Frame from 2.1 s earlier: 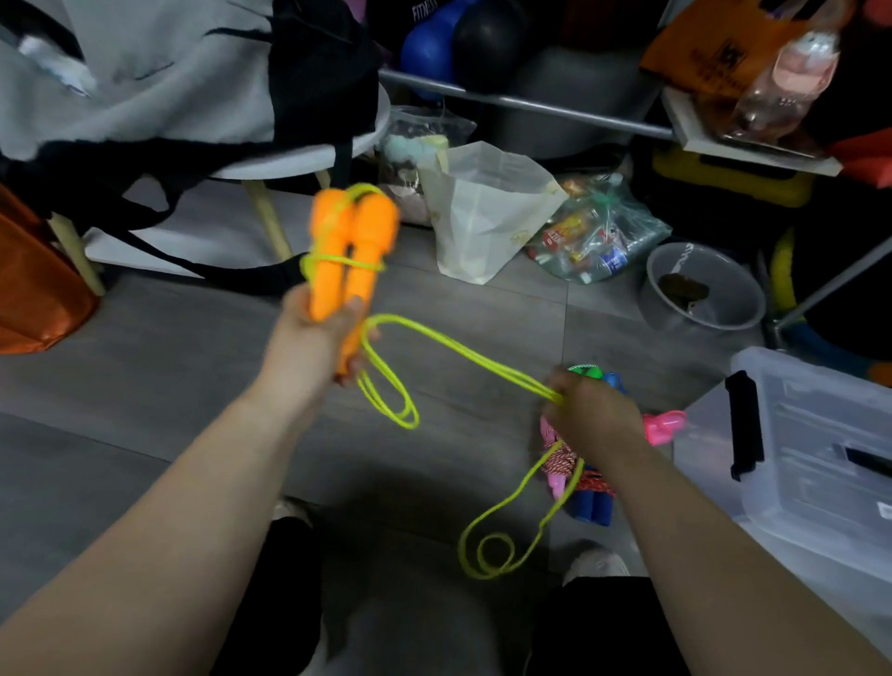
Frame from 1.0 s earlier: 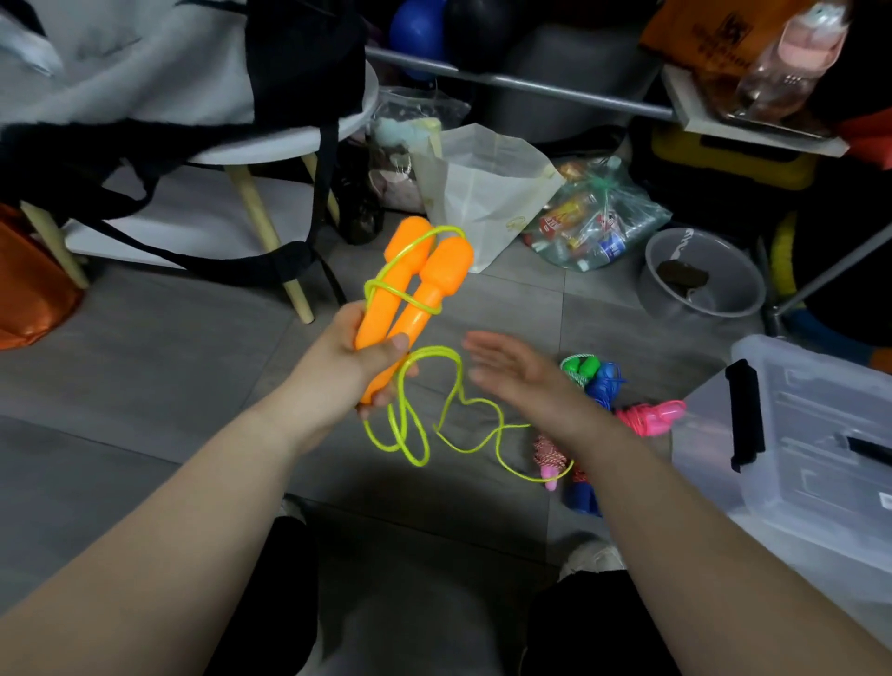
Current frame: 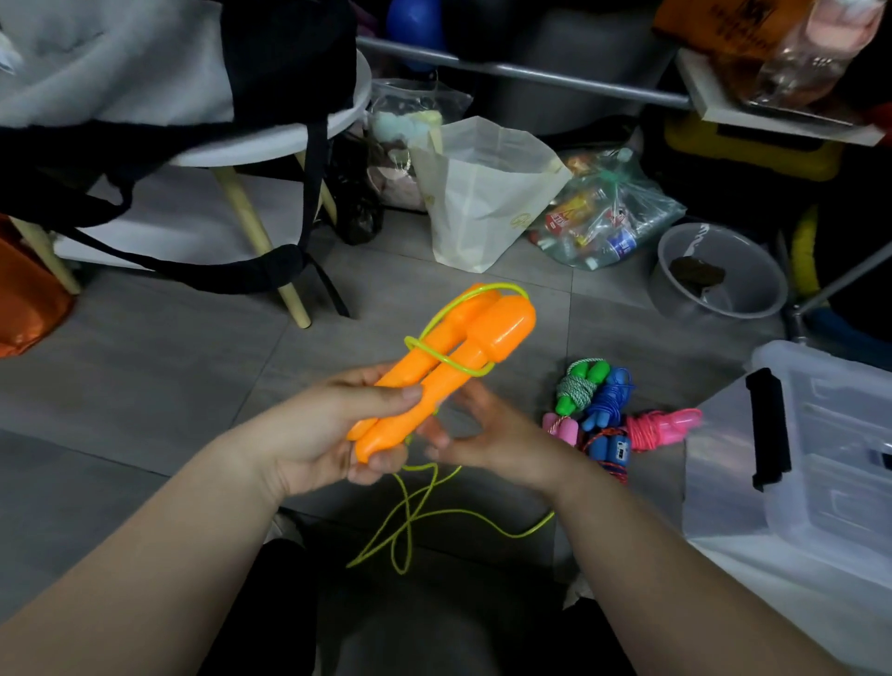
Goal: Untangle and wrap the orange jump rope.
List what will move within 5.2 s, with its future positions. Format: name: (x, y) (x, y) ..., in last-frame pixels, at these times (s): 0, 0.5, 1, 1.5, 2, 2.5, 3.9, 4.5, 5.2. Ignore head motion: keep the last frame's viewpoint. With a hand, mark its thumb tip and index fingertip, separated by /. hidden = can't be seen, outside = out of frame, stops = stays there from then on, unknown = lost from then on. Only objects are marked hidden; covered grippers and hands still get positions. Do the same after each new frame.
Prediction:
orange jump rope with yellow cord: (439, 365) (441, 374) (429, 355) (469, 382) (421, 341) (385, 331) (405, 340) (400, 366) (454, 439)
left hand: (431, 419)/(447, 404) (423, 419)/(446, 413) (405, 402)/(435, 392) (449, 435)/(461, 432) (396, 380)/(422, 374) (378, 358)/(384, 366) (389, 359)/(392, 365) (379, 382)/(375, 363) (403, 477)/(426, 449)
right hand: (415, 454)/(410, 381) (421, 431)/(419, 422) (449, 370)/(445, 396) (461, 370)/(474, 395) (451, 361)/(442, 385) (432, 388)/(428, 410) (405, 434)/(407, 423) (429, 463)/(436, 464) (462, 403)/(457, 422)

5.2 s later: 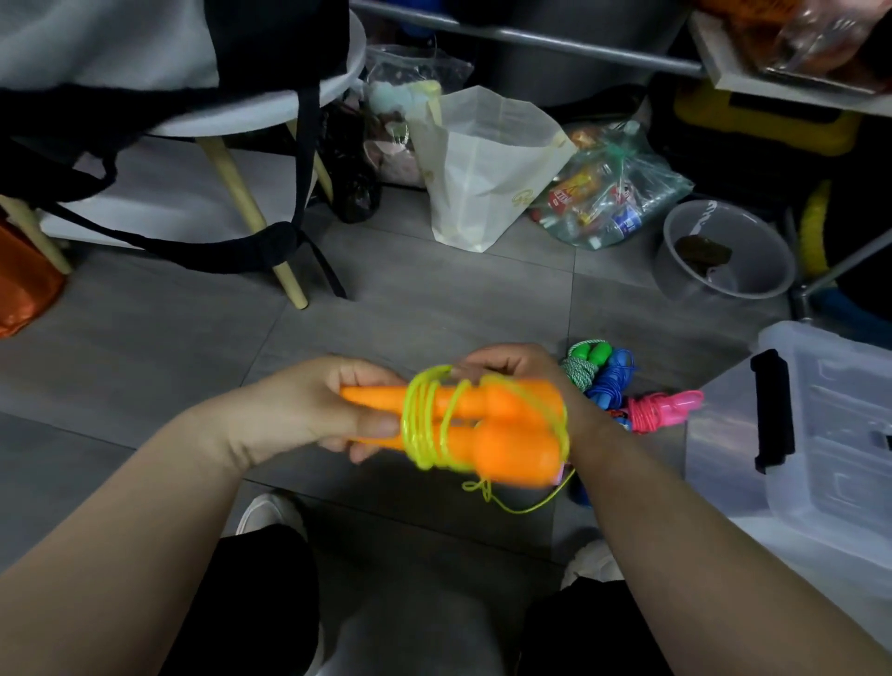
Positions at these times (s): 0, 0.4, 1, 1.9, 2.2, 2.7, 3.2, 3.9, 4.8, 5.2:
orange jump rope with yellow cord: (453, 422) (414, 335) (427, 449) (415, 331) (433, 343) (465, 331) (447, 343) (431, 455) (373, 316) (409, 405)
left hand: (399, 463)/(424, 432) (385, 325)/(387, 349) (419, 433)/(400, 420) (345, 285)/(349, 328) (398, 319)/(383, 333) (436, 339)/(424, 333) (419, 355)/(428, 368) (412, 441)/(407, 426) (334, 309)/(330, 318) (391, 382)/(379, 376)
right hand: (462, 385)/(457, 404) (415, 393)/(420, 415) (434, 412)/(439, 410) (397, 413)/(399, 410) (408, 360)/(399, 409) (457, 333)/(452, 375) (438, 343)/(434, 389) (431, 408)/(422, 394) (399, 430)/(388, 419) (428, 404)/(418, 389)

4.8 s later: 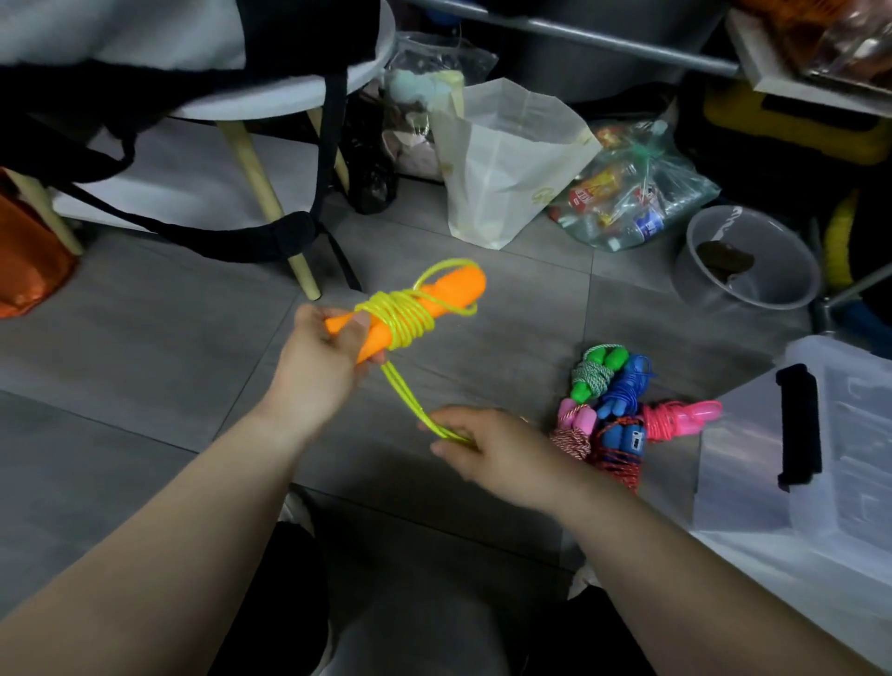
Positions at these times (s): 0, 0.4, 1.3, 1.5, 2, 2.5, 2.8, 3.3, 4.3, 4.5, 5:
orange jump rope with yellow cord: (401, 316) (435, 410) (425, 306) (402, 325) (453, 447) (474, 334) (395, 304) (448, 389) (520, 448) (522, 440) (483, 463)
left hand: (361, 307)/(357, 316) (416, 385)/(404, 379) (369, 309)/(370, 324) (354, 309)/(352, 320) (437, 415)/(424, 406) (428, 327)/(430, 356) (346, 306)/(356, 322) (424, 375)/(414, 357) (489, 455)/(491, 420) (497, 455)/(478, 396) (472, 456)/(512, 485)
right hand: (424, 436)/(412, 423) (457, 411)/(446, 395) (473, 387)/(462, 398) (442, 419)/(438, 415) (488, 399)/(483, 386) (501, 377)/(508, 407) (469, 380)/(455, 383) (488, 385)/(473, 371) (498, 379)/(493, 406) (495, 365)/(517, 400) (459, 395)/(466, 407)

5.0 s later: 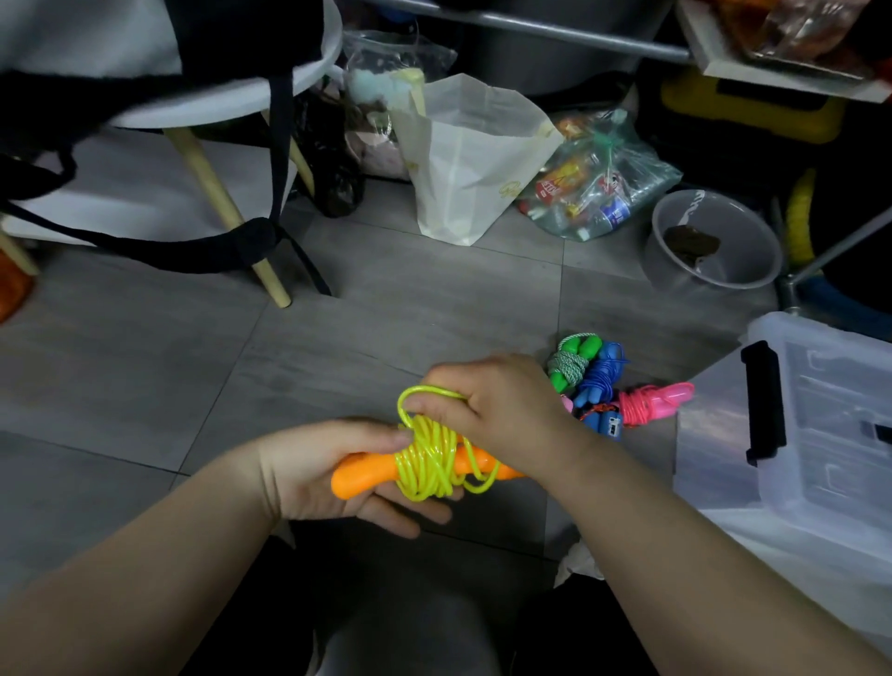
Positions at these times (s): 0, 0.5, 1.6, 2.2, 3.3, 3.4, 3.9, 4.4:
orange jump rope with yellow cord: (432, 461) (341, 317) (401, 338) (405, 348) (423, 377) (419, 385) (420, 379) (403, 380)
left hand: (409, 456)/(464, 481) (361, 333)/(362, 327) (421, 362)/(397, 304) (430, 351)/(391, 323) (414, 372)/(415, 364) (412, 380)/(415, 373) (408, 376)/(408, 358) (399, 339)/(409, 339)
right hand: (403, 395)/(419, 406) (414, 375)/(435, 390) (444, 324)/(417, 310) (426, 336)/(429, 307) (438, 345)/(420, 334) (433, 351)/(416, 343) (432, 352)/(414, 337) (409, 354)/(395, 341)

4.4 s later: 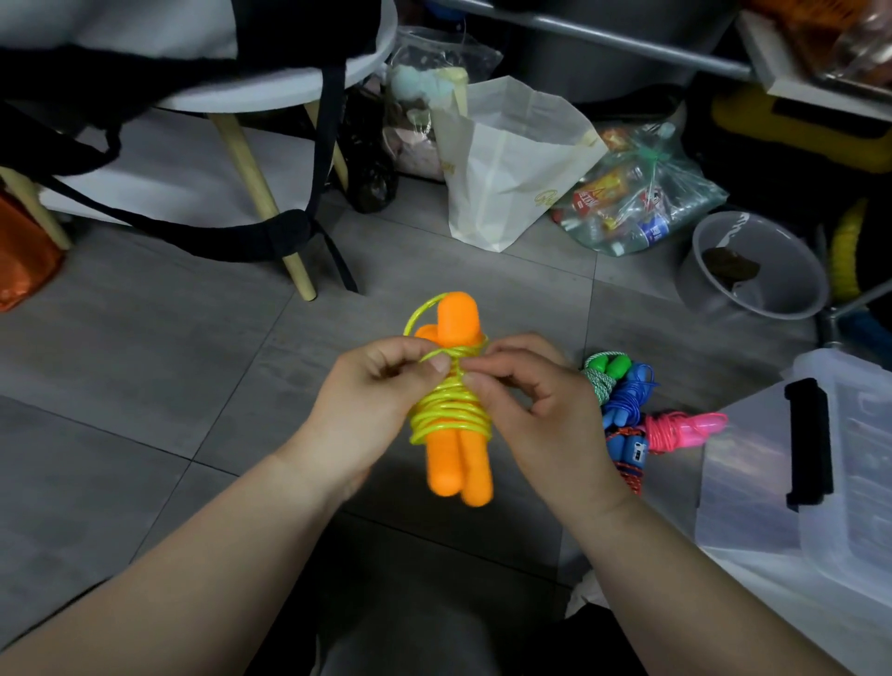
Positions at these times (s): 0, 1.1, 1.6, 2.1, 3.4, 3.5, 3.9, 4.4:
orange jump rope with yellow cord: (452, 399) (444, 406) (451, 424) (468, 421) (443, 389) (438, 386) (425, 364) (448, 369)
left hand: (448, 353)/(460, 355) (428, 362)/(437, 371) (448, 363)/(459, 384) (469, 384)/(481, 378) (456, 362)/(478, 372) (452, 362)/(470, 370) (461, 358)/(433, 355) (475, 375)/(445, 358)
right hand: (464, 373)/(446, 357) (458, 392)/(449, 374) (466, 374)/(461, 378) (471, 397)/(466, 355) (466, 370)/(468, 362) (464, 375)/(467, 365) (448, 381)/(450, 377) (459, 384)/(455, 396)

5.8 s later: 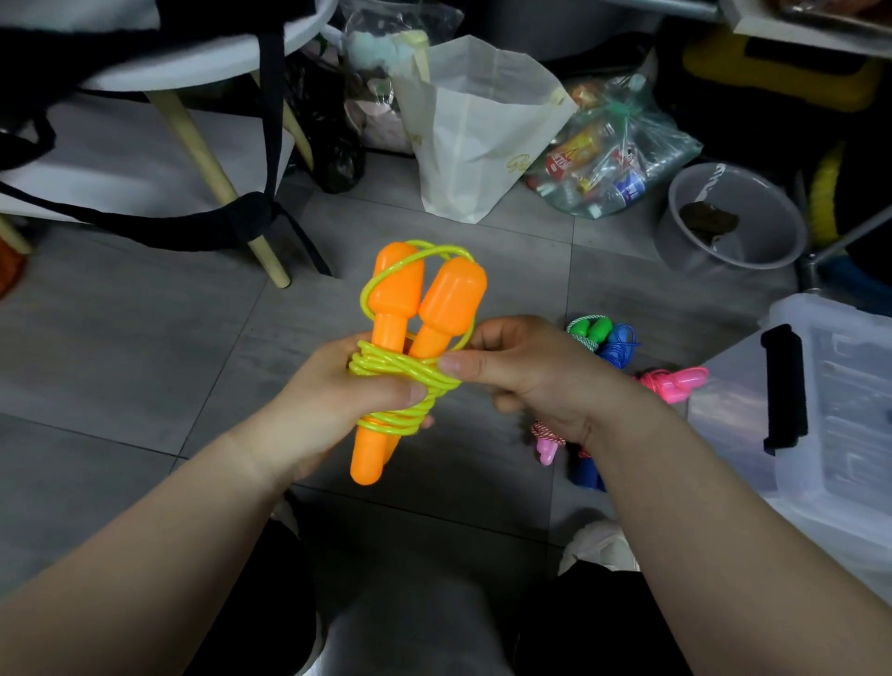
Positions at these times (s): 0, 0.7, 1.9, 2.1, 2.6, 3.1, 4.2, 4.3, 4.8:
orange jump rope with yellow cord: (401, 368) (416, 356) (427, 360) (426, 354) (420, 347) (420, 362) (404, 356) (417, 356) (623, 360)
left hand: (423, 411)/(442, 376) (414, 411)/(464, 379) (473, 406)/(453, 367) (456, 398)/(450, 358) (442, 407)/(450, 364) (462, 370)/(446, 338) (440, 363)/(416, 325) (443, 380)/(444, 330) (580, 377)/(586, 343)
right hand: (428, 364)/(444, 375) (462, 322)/(475, 336) (443, 302)/(433, 327) (469, 296)/(473, 319) (482, 287)/(484, 306) (453, 303)/(455, 328) (444, 339)/(426, 343) (420, 339)/(428, 327) (593, 360)/(599, 325)

